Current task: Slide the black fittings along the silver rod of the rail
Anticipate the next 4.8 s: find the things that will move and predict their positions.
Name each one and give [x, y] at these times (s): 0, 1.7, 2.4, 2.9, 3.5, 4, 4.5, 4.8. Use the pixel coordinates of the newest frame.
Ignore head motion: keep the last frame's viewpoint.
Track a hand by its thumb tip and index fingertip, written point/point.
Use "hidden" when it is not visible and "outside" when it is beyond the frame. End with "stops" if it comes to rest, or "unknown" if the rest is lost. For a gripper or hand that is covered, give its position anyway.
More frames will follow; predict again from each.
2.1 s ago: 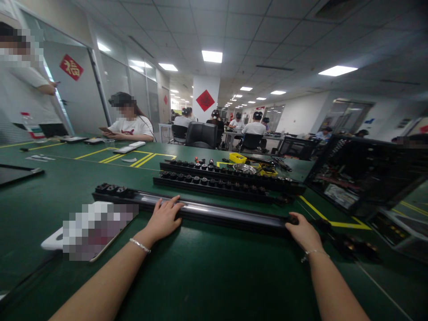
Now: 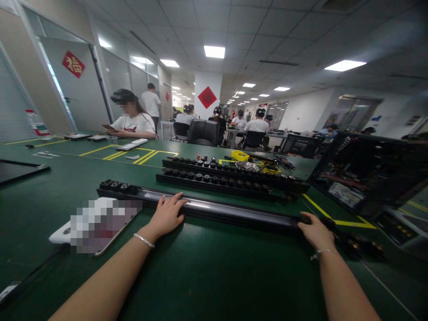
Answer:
black rail fitting: [306, 219] hidden [322, 222] [323, 222] [327, 223] [331, 223] [342, 232] [340, 232]

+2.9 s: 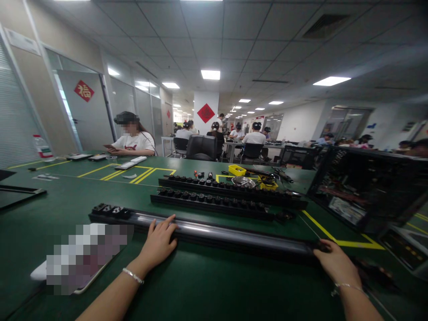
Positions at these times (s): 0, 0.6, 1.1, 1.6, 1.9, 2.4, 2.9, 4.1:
black rail fitting: [323, 246] [327, 247] [332, 247] [344, 258] [343, 257] [328, 245] stops
black rail fitting: [117, 210] [117, 210] [117, 210] [117, 210] [117, 210] [122, 213] [128, 215] [129, 215]
left hand: [172, 239]/[178, 230] [173, 239]/[177, 232] [173, 239]/[176, 233] [173, 239]/[177, 231] [174, 239]/[179, 225] [146, 213]/[127, 203] [138, 217]/[122, 211] [138, 218]/[123, 207]
right hand: [314, 246]/[318, 242] [320, 247]/[323, 245] [328, 249]/[331, 247] [340, 260]/[341, 252] [340, 260]/[346, 251] [283, 241]/[278, 233] stops

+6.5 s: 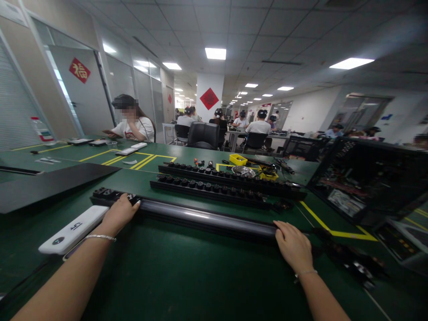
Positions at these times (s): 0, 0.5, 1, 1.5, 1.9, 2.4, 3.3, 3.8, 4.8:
black rail fitting: [133, 200] [134, 200] [135, 201] [136, 201] [138, 201] [139, 201] [142, 202] [145, 202] [149, 204]
left hand: [139, 201]/[129, 197] [143, 202]/[129, 203] [143, 203]/[131, 202] [145, 203]/[130, 204] [145, 204]/[133, 204] [145, 203]/[133, 203] [147, 205]/[137, 203] [146, 206]/[140, 203] [153, 209]/[147, 198]

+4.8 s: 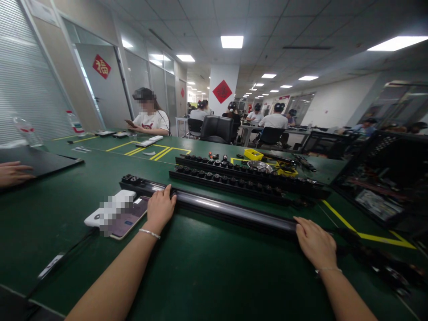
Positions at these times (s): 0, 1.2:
left hand: [175, 196]/[169, 185] [171, 209]/[160, 197]

